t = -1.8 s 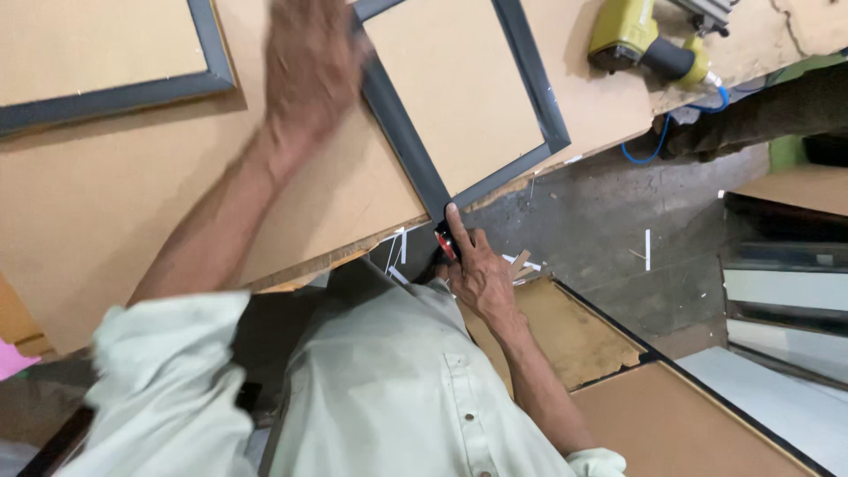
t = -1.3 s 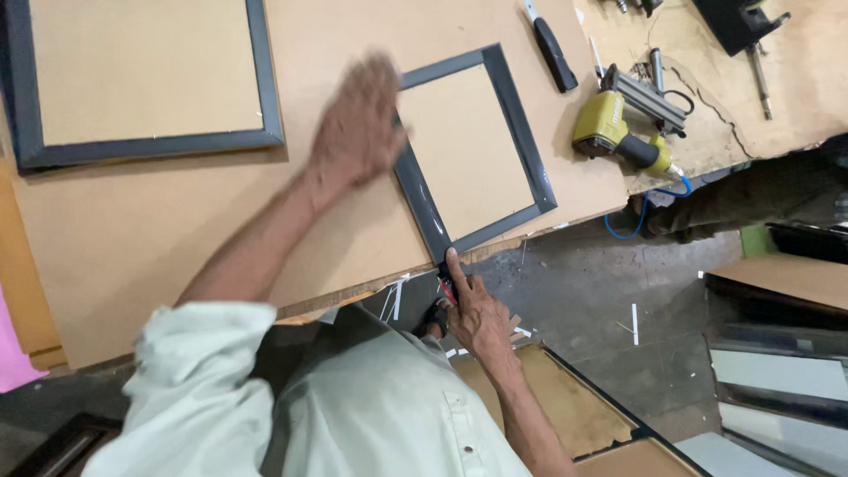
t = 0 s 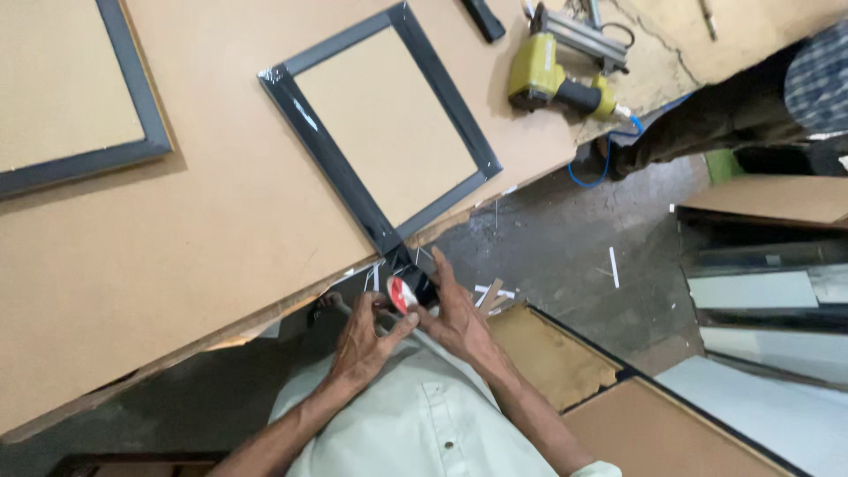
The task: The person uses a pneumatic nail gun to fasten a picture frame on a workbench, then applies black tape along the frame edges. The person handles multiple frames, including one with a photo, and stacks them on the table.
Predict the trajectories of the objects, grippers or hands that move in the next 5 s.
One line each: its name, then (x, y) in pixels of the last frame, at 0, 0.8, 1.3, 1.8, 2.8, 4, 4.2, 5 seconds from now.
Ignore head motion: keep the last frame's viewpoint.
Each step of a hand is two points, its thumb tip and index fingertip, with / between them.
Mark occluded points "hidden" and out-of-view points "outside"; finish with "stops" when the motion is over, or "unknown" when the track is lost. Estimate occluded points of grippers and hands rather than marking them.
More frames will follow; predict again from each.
small black picture frame: (382, 129) (382, 129) (382, 129) (382, 129) (385, 164) (349, 176) stops
black tape roll: (411, 290) (462, 279) (463, 276) (463, 276) (337, 158) (467, 264) (482, 298) (479, 285)
black utility knife: (482, 17) (509, 30) (485, 243) (459, 257) hidden hidden hidden hidden
left hand: (414, 314)/(391, 293) (463, 272)/(454, 274) (462, 268)/(454, 275) (463, 273)/(457, 271) (331, 132)/(335, 132) (454, 207)/(452, 207) (426, 119)/(422, 128) (399, 86)/(391, 89)
right hand: (412, 308)/(434, 244) outside (491, 200)/(479, 185) (465, 218)/(456, 209) (446, 201)/(455, 180) (460, 283)/(484, 257) (466, 313)/(487, 286) (472, 300)/(488, 276)

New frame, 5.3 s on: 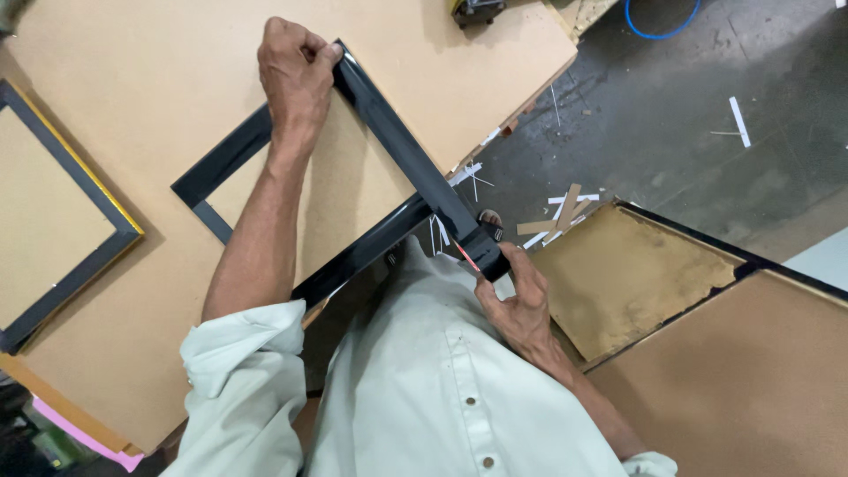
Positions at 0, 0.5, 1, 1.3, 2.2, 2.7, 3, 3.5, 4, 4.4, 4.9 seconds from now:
small black picture frame: (325, 179) (326, 178) (307, 180) (313, 185) (312, 166) (320, 154) (315, 160) (333, 169) stops
black tape roll: (484, 257) (478, 246) (465, 222) (466, 222) (480, 209) (471, 206) (475, 204) (482, 223) (493, 221) (490, 228) (492, 229)
black utility knife: hidden hidden hidden hidden hidden outside outside outside (380, 85) (425, 225) (443, 195)
left hand: (337, 46)/(322, 56) (339, 41)/(327, 55) (393, 171)/(391, 96) (332, 34)/outside (504, 205)/(478, 191) (501, 208)/(435, 187) (504, 206)/(444, 191) (496, 206)/(452, 200) (504, 207)/(476, 199) (498, 212)/(477, 205) (499, 216)/(478, 211)
right hand: (484, 279)/(495, 246) (479, 265)/(490, 237) (474, 247)/(456, 187) (480, 247)/(465, 182) (465, 204)/(415, 149) (375, 80)/(335, 20) (466, 190)/(415, 148) outside unknown

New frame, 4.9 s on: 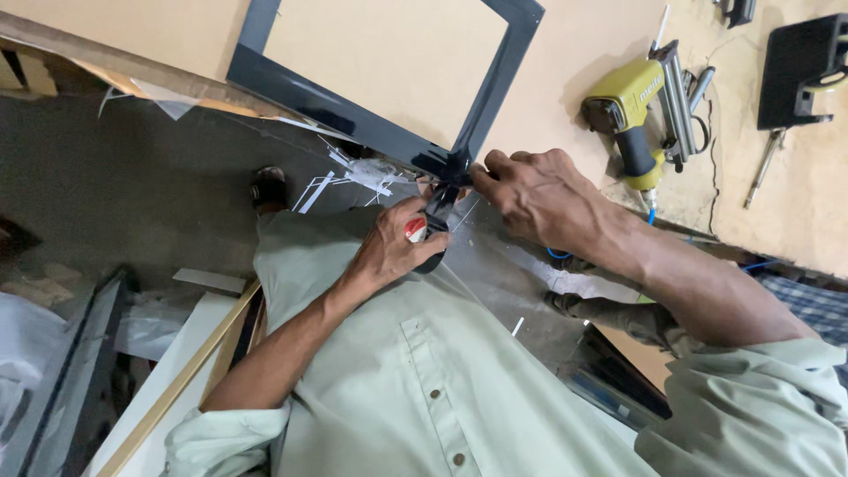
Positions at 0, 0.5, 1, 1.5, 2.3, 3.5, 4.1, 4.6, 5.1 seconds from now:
small black picture frame: (387, 62) (387, 62) (439, 47) (433, 49) (433, 49) (432, 82) (446, 24) (445, 29) (447, 21)
black tape roll: (425, 241) (430, 255) (402, 168) (350, 214) (320, 220) (309, 212) (315, 165) stops
black utility knife: (474, 179) outside stops
left hand: (444, 239)/(429, 218) (450, 256)/(443, 238) (431, 175)/(423, 144) (376, 165)/(374, 150) outside outside (299, 122)/(361, 69) (321, 49)/outside (312, 122)/(367, 64)
right hand: (523, 198)/(484, 167) (506, 124)/(536, 40) (444, 212)/(488, 131) (322, 236)/(372, 219) (307, 245)/(341, 231) (303, 237)/(334, 225) (315, 202)/(342, 130) (313, 199)/(345, 126) (308, 199)/(344, 125)

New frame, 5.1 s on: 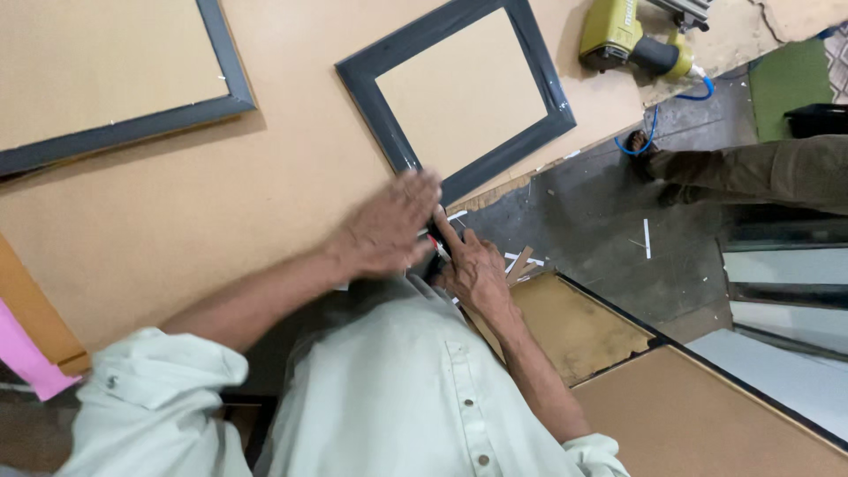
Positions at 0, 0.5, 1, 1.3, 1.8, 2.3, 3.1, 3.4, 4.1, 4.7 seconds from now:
small black picture frame: (457, 93) (473, 100) (473, 100) (473, 100) (473, 100) (473, 100) (461, 102) (464, 103) outside outside
black tape roll: (439, 246) (457, 252) (488, 263) (502, 248) (503, 253) (502, 257) (459, 192) (469, 194) (439, 39) (245, 165)
black utility knife: outside outside outside outside (568, 181) (511, 193) outside stops
left hand: (429, 224)/(433, 164) (443, 274)/(449, 222) (488, 253)/(477, 234) (511, 249)/(491, 234) (516, 253)/(459, 223) (519, 259)/(457, 218) (479, 193)/(421, 181) (471, 186)/(420, 165) (428, 41)/(364, 10) (234, 171)/(183, 179)
right hand: (451, 268)/(442, 208) (455, 275)/(475, 225) (559, 38)/(571, 1) outside (593, 169)/(577, 157) (533, 196)/(521, 184) (539, 48)/(553, 8) (547, 54)/(558, 23) outside outside

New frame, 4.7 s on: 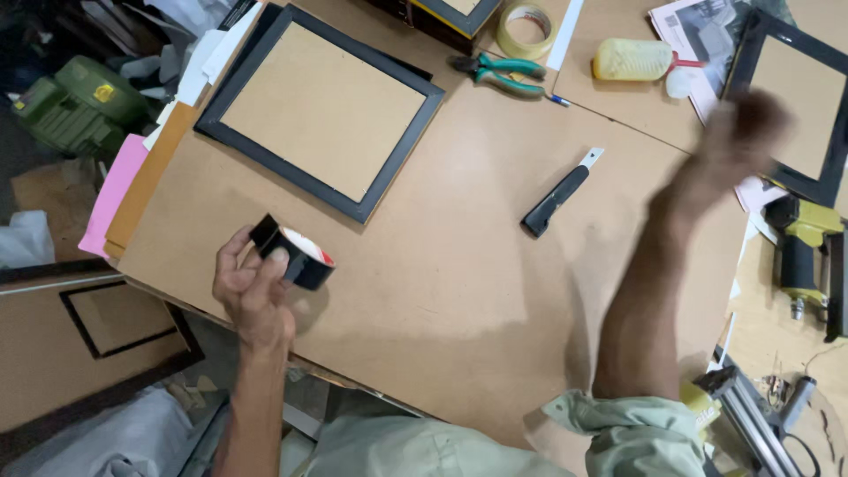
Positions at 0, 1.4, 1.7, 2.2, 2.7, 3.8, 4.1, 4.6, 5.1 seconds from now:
black tape roll: (297, 257) (431, 418) outside outside outside outside outside outside outside
dark gray picture frame: (322, 110) (510, 358) (508, 382) (508, 382) (508, 382) (508, 382) (508, 382) (508, 382) (505, 370)
left hand: (281, 258)/(254, 230) (435, 444)/(450, 349) outside/(502, 427) outside/(531, 472) (581, 400)/(591, 393) (602, 316)/(616, 306) (600, 316)/(596, 315) (591, 308)/(583, 314) (549, 393)/(605, 369)
right hand: (688, 117)/(705, 107) (516, 473)/outside outside outside outside outside outside outside outside/(498, 476)

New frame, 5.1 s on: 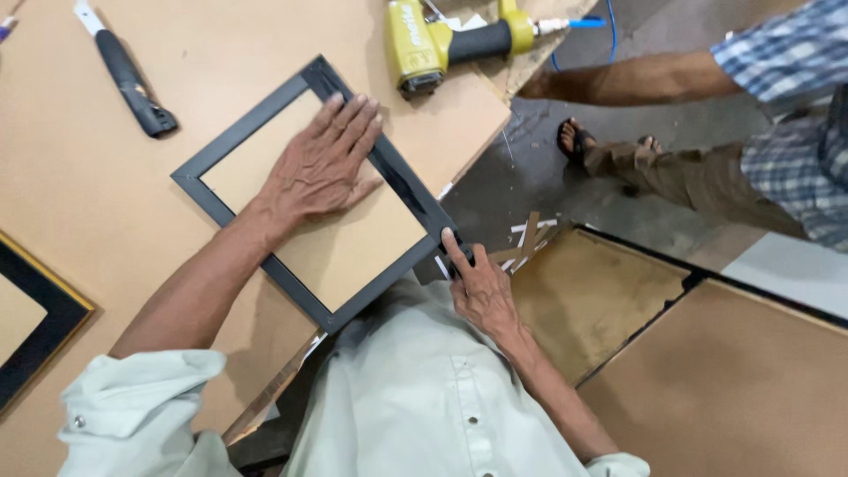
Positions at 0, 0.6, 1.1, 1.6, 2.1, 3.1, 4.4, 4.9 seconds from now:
black tape roll: (458, 261) (455, 254) (464, 268) (450, 269) (452, 264) (458, 280) (369, 306) (353, 286)
black utility knife: (129, 76) (129, 76) (129, 76) (129, 76) (129, 76) (435, 244) (387, 143) (259, 41)
dark gray picture frame: (318, 196) (305, 193) (316, 200) (310, 190) (295, 199) (309, 218) (311, 164) (273, 209)
left hand: (369, 155)/(356, 85) (474, 301)/(459, 284) (467, 258)/(455, 248) (466, 265)/(424, 243) (475, 264)/(423, 243) (463, 270)/(444, 257) (354, 300)/(335, 291) (358, 291)/(330, 276)
right hand: (463, 284)/(448, 231) (461, 283)/(447, 216) (467, 279)/(429, 209) (343, 125)/(324, 64) (429, 245)/(390, 219) (464, 229)/(429, 229) (405, 140)/(392, 122) (411, 272)/(388, 206)

